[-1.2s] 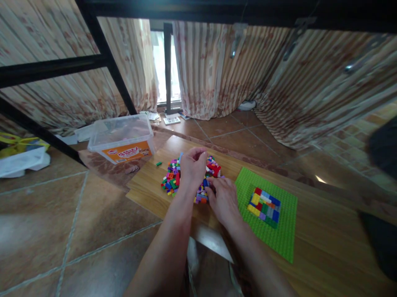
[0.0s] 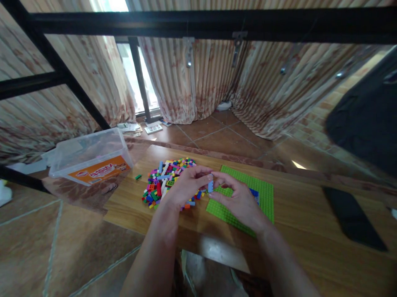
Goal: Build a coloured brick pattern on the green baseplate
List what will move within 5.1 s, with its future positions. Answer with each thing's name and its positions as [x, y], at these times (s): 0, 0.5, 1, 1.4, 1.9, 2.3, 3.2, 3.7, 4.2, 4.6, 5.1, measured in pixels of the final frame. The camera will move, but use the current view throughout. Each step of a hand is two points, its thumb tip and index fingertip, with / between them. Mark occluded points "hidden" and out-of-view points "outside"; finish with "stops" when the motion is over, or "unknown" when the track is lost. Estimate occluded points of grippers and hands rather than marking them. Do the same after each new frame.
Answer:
long light blue brick: [210, 186] [249, 197] [241, 197] stops
long red brick: [212, 184] [212, 184] [212, 184] [212, 184] [212, 184] [212, 184] hidden hidden hidden hidden [248, 186]
left hand: [217, 177]/[216, 176] [230, 189]/[232, 191] [232, 193]/[235, 195] [238, 197]/[235, 194] [240, 197]/[234, 194] [238, 196]/[234, 193] [239, 201]/[235, 196] [237, 203]/[235, 194] [205, 174]/[202, 171] [199, 176]/[196, 172] [243, 190]/[246, 191]
right hand: [210, 193]/[210, 175] [250, 204]/[247, 191] [241, 204]/[240, 193] [241, 203]/[241, 193] [241, 203]/[246, 197] [240, 203]/[242, 199] [259, 189]/[255, 191] [252, 188]/[248, 191] [250, 186]/[247, 189] [255, 185]/[251, 188] [250, 188]/[243, 182]

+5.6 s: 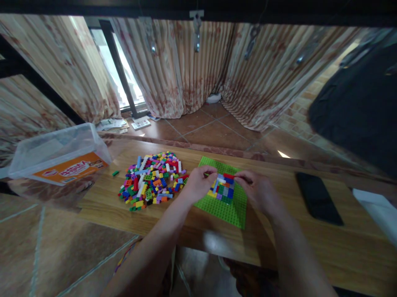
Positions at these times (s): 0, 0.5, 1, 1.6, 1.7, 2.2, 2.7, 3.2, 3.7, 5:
long red brick: [229, 177] [226, 183] stops
dark blue brick: hidden hidden hidden hidden hidden hidden hidden hidden [174, 190] [243, 178]
left hand: [216, 175]/[219, 174] [212, 178]/[214, 176] [217, 178]/[212, 174] [218, 178]/[214, 175] [218, 179]/[214, 175] [209, 166]/[211, 168] [175, 153]/[178, 155] [170, 155]/[173, 154] [167, 154]/[170, 153] [197, 167]/[200, 168]
right hand: [236, 178]/[233, 179] [232, 184]/[231, 187] [229, 185]/[229, 188] [229, 185]/[228, 189] [228, 185]/[227, 189] [243, 168]/[241, 175] [197, 183]/[193, 183] [185, 186]/[183, 181] [177, 189]/[171, 188] [239, 180]/[237, 178]

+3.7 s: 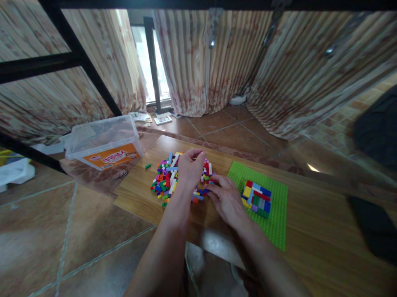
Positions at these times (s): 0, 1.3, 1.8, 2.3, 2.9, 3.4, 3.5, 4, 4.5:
dark blue brick: [205, 191] [283, 190] [266, 191] [250, 194] [250, 193] [247, 197] [246, 196] [249, 198] [248, 199]
left hand: [204, 154]/[206, 153] [234, 171]/[237, 173] [240, 182]/[241, 183] [241, 194]/[247, 196] [246, 194]/[248, 198] [242, 199]/[239, 205] [243, 200]/[240, 205] [248, 203]/[244, 205] [247, 203]/[243, 204]
right hand: [209, 191]/[203, 189] [278, 192]/[275, 190] [262, 194]/[256, 192] [249, 197]/[243, 194] [251, 197]/[243, 196] [256, 192]/[249, 188] [256, 192]/[249, 189] [254, 194]/[246, 196] [249, 196]/[248, 199]

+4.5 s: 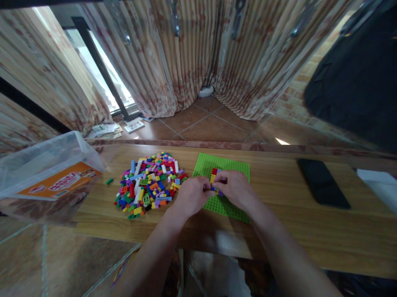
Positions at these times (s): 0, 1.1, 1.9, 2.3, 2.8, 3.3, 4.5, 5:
left hand: [213, 192]/[210, 194] [173, 178]/[182, 177] [172, 190]/[184, 181] [172, 187]/[180, 178] [177, 184]/[184, 177] [179, 186]/[184, 187] [183, 187]/[191, 184] [200, 183]/[204, 178]
right hand: [214, 185]/[214, 187] [209, 174]/[210, 177] [205, 176]/[205, 181] [226, 165]/[226, 169] [225, 166]/[224, 170] [223, 167]/[222, 171] [223, 168]/[222, 172] [228, 168]/[226, 171]

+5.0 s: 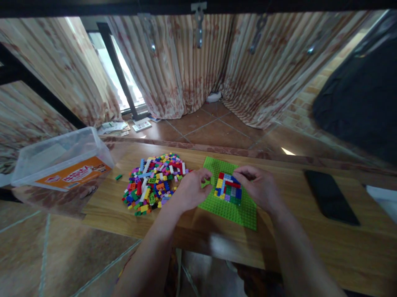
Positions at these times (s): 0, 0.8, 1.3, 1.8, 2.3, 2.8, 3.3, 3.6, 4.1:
small lime green brick: hidden [249, 172] [244, 181] [229, 186] stops
left hand: [208, 186]/[211, 181] [218, 178]/[220, 176] [219, 183]/[222, 184] [220, 184]/[222, 184] [220, 184]/[222, 185] [220, 185]/[221, 185] [218, 185]/[219, 185] [191, 167]/[196, 166] [169, 160]/[171, 157]
right hand: [236, 173]/[234, 176] [249, 178]/[247, 175] [245, 186]/[242, 184] [230, 191]/[231, 191] [231, 180]/[236, 180] [228, 180]/[237, 173] [228, 181]/[236, 173] [227, 175]/[233, 168] [184, 194]/[177, 187]

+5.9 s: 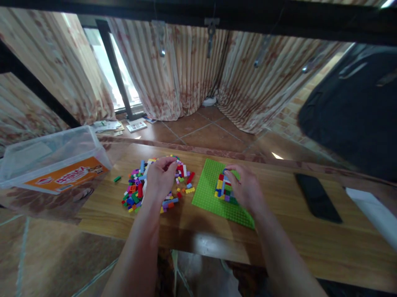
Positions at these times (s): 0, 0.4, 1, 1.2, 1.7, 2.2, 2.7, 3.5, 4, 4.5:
small dark blue brick: hidden [247, 176] [236, 182] [235, 181] [235, 180] [232, 184] [228, 189] [223, 190] stops
left hand: [179, 163]/[179, 162] [190, 167]/[191, 166] [210, 182]/[213, 181] [209, 182]/[211, 182] [209, 184]/[212, 185] [211, 185]/[214, 185] [215, 189]/[219, 188] stops
right hand: [226, 171]/[224, 172] [247, 177]/[245, 178] [240, 185]/[235, 183] [241, 184]/[233, 182] [242, 182]/[234, 181] [236, 186]/[229, 185] [231, 189]/[224, 190] [228, 191]/[224, 193] [227, 190]/[224, 191] [226, 188]/[225, 190]

